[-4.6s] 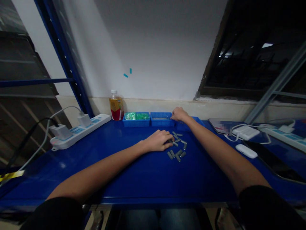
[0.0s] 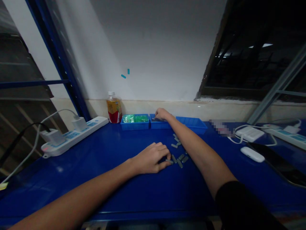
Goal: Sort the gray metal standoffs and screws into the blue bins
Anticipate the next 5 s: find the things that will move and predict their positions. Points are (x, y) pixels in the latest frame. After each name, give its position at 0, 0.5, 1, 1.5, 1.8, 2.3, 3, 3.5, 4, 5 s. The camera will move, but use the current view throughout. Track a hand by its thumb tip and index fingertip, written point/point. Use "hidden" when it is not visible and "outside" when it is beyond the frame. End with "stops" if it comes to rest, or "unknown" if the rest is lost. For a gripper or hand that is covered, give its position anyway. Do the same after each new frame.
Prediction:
small gray metal piece: (171, 162) (160, 140) (166, 134) (166, 134) (166, 138) (163, 124) hidden hidden hidden hidden
small gray metal piece: (174, 158) (174, 158) (174, 158) (174, 158) (174, 158) (174, 158) (171, 159) (164, 140) (161, 138) (162, 136)
left hand: (172, 165)/(171, 162) (159, 138)/(158, 139) unknown
right hand: (156, 118)/(156, 118) (164, 145)/(161, 141) (168, 135)/(168, 135) (168, 133)/(168, 138) (169, 133)/(168, 141) (164, 125)/(163, 123) (154, 121)/(154, 119) (165, 139)/(163, 138) (165, 139)/(165, 142) (164, 139)/(162, 137)

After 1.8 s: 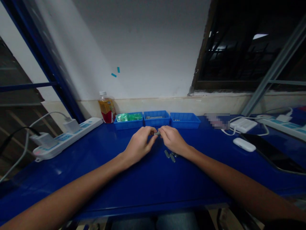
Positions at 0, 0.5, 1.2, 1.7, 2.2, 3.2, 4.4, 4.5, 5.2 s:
small gray metal piece: (157, 134) (155, 120) hidden hidden hidden hidden hidden hidden hidden
small gray metal piece: (167, 154) (167, 154) (163, 154) (156, 136) (153, 134) (154, 133) hidden hidden hidden
small gray metal piece: (173, 158) (173, 158) (173, 158) (173, 158) (173, 158) (173, 158) (161, 148) (155, 139) (157, 137)
left hand: (156, 136)/(156, 133) (154, 130)/(155, 131) (159, 154)/(168, 151) (152, 136)/(154, 140) (154, 137)/(155, 134) (150, 132)/(153, 136) (159, 148)/(162, 147) (154, 140)/(156, 139) (155, 137)/(155, 134)
right hand: (159, 129)/(160, 137) (156, 121)/(155, 119) (148, 119)/(148, 117) (157, 135)/(155, 134) (157, 135)/(157, 138) (155, 135)/(154, 133) (152, 114)/(152, 114) (151, 112)/(151, 113) (156, 139)/(157, 140)

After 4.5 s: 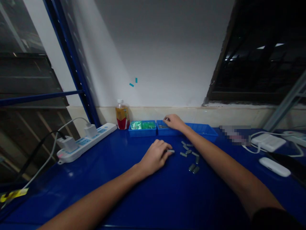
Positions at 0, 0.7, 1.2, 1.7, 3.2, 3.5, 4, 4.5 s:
small gray metal piece: (171, 151) (172, 148) (168, 129) hidden hidden hidden hidden hidden
small gray metal piece: (183, 155) (183, 155) (183, 155) hidden (164, 141) (170, 145) (168, 143) (170, 147)
left hand: (172, 152)/(172, 151) (173, 150)/(172, 146) (167, 133)/(168, 132) (184, 158)/(185, 158) (163, 138)/(162, 141) (168, 143)/(168, 144) (168, 142)/(167, 145) (169, 145)/(168, 148)
right hand: (165, 121)/(164, 122) (174, 152)/(173, 152) (170, 129)/(169, 128) (166, 127)/(165, 127) (166, 134)/(164, 133) (171, 146)/(171, 146) (174, 123)/(170, 122) (170, 126)/(165, 126)

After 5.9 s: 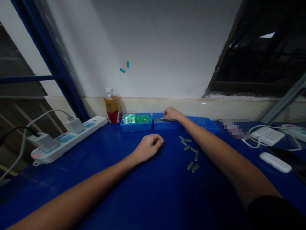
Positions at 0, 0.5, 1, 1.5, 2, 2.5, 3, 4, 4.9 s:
small gray metal piece: (191, 165) (191, 165) (191, 165) (191, 165) (179, 146) (177, 142) hidden hidden hidden
small gray metal piece: hidden hidden hidden hidden hidden hidden (178, 145) (174, 142) (176, 138)
left hand: (163, 140)/(163, 144) (163, 141)/(163, 146) (164, 144)/(164, 148) (193, 174)/(186, 160) (177, 148)/(176, 148) (177, 144)/(178, 143) (177, 144)/(176, 146) (173, 135)/(170, 144) (174, 135)/(173, 140)
right hand: (164, 119)/(164, 119) (164, 122)/(165, 119) (162, 121)/(164, 118) (186, 138)/(183, 140) (182, 147)/(179, 147) (179, 143)/(180, 148) (164, 119)/(161, 119) (174, 146)/(174, 142) (177, 140)/(176, 140)

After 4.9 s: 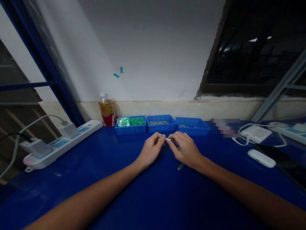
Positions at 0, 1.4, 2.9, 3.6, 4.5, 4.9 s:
small gray metal piece: (180, 167) (172, 155) (158, 117) hidden hidden hidden
small gray metal piece: (179, 148) (179, 148) (179, 148) (167, 147) (169, 142) (168, 142)
left hand: (166, 136)/(165, 141) (174, 155)/(173, 154) (176, 152)/(176, 140) (163, 148)/(167, 147) (166, 142)/(167, 143) (165, 141)/(166, 145)
right hand: (169, 141)/(168, 141) (157, 118)/(157, 117) (161, 118)/(160, 118) (168, 136)/(166, 137) (170, 146)/(169, 145) (168, 148)/(167, 144)

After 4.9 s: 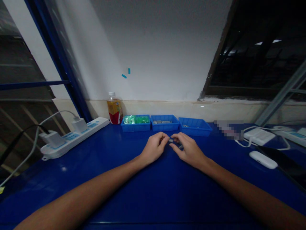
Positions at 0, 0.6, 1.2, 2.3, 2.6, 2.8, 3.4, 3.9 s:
small gray metal piece: hidden (184, 147) (183, 145) (174, 139) (176, 141) (176, 140) (176, 141) (177, 136)
left hand: (169, 138)/(169, 142) (186, 149)/(187, 147) (181, 146)/(184, 146) (176, 141)/(177, 140) (175, 139)/(175, 145) (177, 142)/(177, 138) (174, 137)/(172, 146) (174, 139)/(175, 136)
right hand: (171, 145)/(171, 141) (162, 121)/(162, 121) (159, 122)/(160, 120) (178, 142)/(177, 142) (178, 143)/(177, 144) (179, 141)/(178, 146) (176, 145)/(175, 142) (181, 139)/(178, 140)

